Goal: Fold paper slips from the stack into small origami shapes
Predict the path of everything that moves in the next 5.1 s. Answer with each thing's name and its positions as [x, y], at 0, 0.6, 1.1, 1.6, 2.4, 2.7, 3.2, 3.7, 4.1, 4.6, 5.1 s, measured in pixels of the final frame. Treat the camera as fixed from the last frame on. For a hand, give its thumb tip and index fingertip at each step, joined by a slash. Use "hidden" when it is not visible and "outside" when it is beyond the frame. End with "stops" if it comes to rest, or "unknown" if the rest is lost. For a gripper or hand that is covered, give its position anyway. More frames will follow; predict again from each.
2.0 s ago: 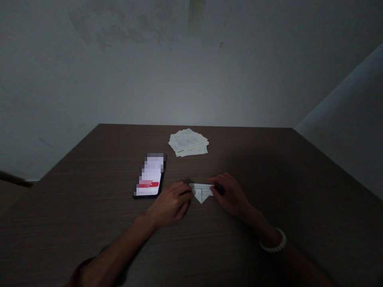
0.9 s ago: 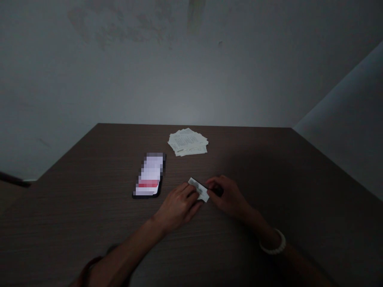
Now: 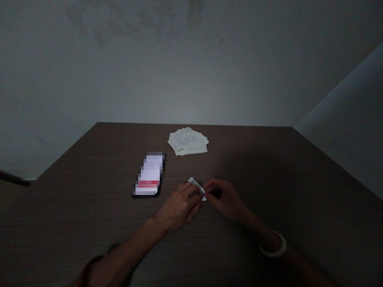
left hand: [201, 202]/[204, 201] [201, 199]/[202, 203] [202, 198]/[203, 202] [201, 197]/[203, 199] [198, 204]/[205, 195] [198, 203]/[205, 197] [198, 204]/[205, 196] [185, 188]/[192, 180] [189, 193]/[194, 189] [189, 193]/[194, 194] [198, 194]/[197, 195]
right hand: [207, 193]/[205, 192] [212, 192]/[210, 194] [213, 209]/[205, 204] [211, 208]/[204, 202] [210, 202]/[205, 195] [211, 202]/[206, 195] [211, 202]/[205, 195] [211, 198]/[208, 197] [209, 193]/[208, 194] [207, 193]/[205, 190] [207, 192]/[204, 192]

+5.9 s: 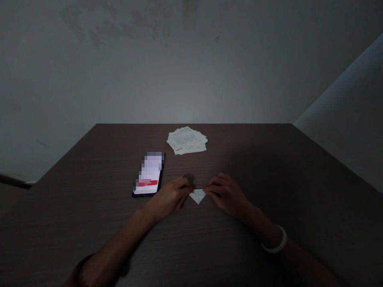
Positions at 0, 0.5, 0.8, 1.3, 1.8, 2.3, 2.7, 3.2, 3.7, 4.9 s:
right hand: [208, 191]/[204, 193] [205, 195]/[206, 196] [204, 194]/[201, 194] [206, 194]/[207, 192] [206, 194]/[208, 194] [213, 191]/[209, 194] [209, 196]/[206, 194] [207, 197]/[206, 197] [207, 195]/[207, 193] [204, 206]/[198, 200]

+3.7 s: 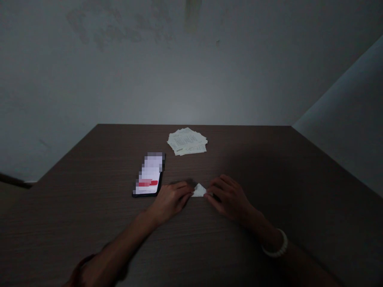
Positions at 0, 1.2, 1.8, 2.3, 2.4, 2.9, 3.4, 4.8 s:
right hand: [207, 196]/[207, 194] [204, 207]/[198, 200] [204, 207]/[198, 200] [203, 207]/[198, 200] [203, 207]/[198, 200] [205, 199]/[199, 192] [204, 197]/[198, 188] [204, 198]/[196, 194]

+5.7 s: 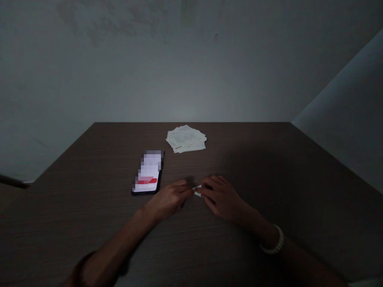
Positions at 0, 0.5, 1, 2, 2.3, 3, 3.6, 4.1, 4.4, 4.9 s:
left hand: [188, 194]/[192, 199] [189, 195]/[193, 198] [188, 196]/[192, 198] [185, 198]/[186, 201] [186, 197]/[188, 198] [189, 200]/[186, 201] [189, 200]/[185, 201] [188, 196]/[188, 192] [198, 211]/[200, 195] [197, 206]/[200, 200]
right hand: [203, 195]/[196, 191] [203, 196]/[196, 191] [205, 197]/[192, 188] [204, 197]/[192, 189] [204, 197]/[191, 188] [205, 197]/[191, 189] [204, 197]/[191, 189] [212, 195]/[200, 192] [208, 197]/[200, 191] [207, 198]/[201, 191]

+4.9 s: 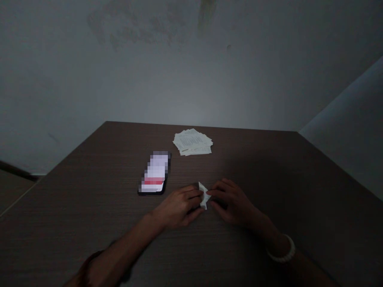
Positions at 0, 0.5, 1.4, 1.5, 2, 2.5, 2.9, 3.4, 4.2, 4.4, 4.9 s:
left hand: [203, 211]/[205, 205] [202, 208]/[206, 204] [199, 200]/[202, 199] [199, 199]/[201, 199] [199, 200]/[202, 198] [197, 200]/[203, 190] [197, 198]/[202, 195] [201, 201]/[201, 203] [201, 197]/[201, 200] stops
right hand: [213, 203]/[206, 195] [213, 201]/[208, 197] [212, 197]/[207, 192] [214, 193]/[208, 185] [214, 189]/[212, 189] [216, 188]/[215, 188] [218, 187]/[216, 187] [216, 190]/[214, 189] [215, 191]/[213, 191] [215, 191]/[214, 190] [218, 196]/[214, 198]

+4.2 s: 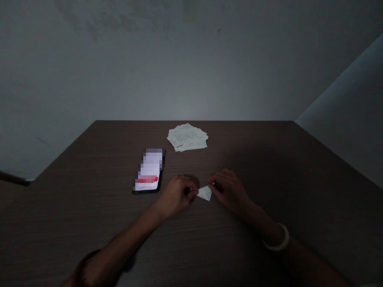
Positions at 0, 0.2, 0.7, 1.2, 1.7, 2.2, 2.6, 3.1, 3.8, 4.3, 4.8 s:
left hand: [196, 192]/[197, 195] [196, 192]/[198, 195] [196, 191]/[196, 194] [197, 197]/[193, 200] [197, 200]/[196, 201] [199, 200]/[197, 199] [200, 204]/[196, 200] [197, 199]/[200, 200] [191, 200]/[195, 203] [191, 202]/[195, 202] [190, 202]/[188, 207]
right hand: [211, 185]/[209, 185] [211, 185]/[210, 185] [214, 190]/[210, 192] [215, 191]/[211, 193] [215, 191]/[212, 194] [215, 194]/[212, 195] [216, 193]/[213, 195] [213, 191]/[211, 193] [209, 202]/[200, 199] [210, 202]/[199, 199] [215, 184]/[207, 179]

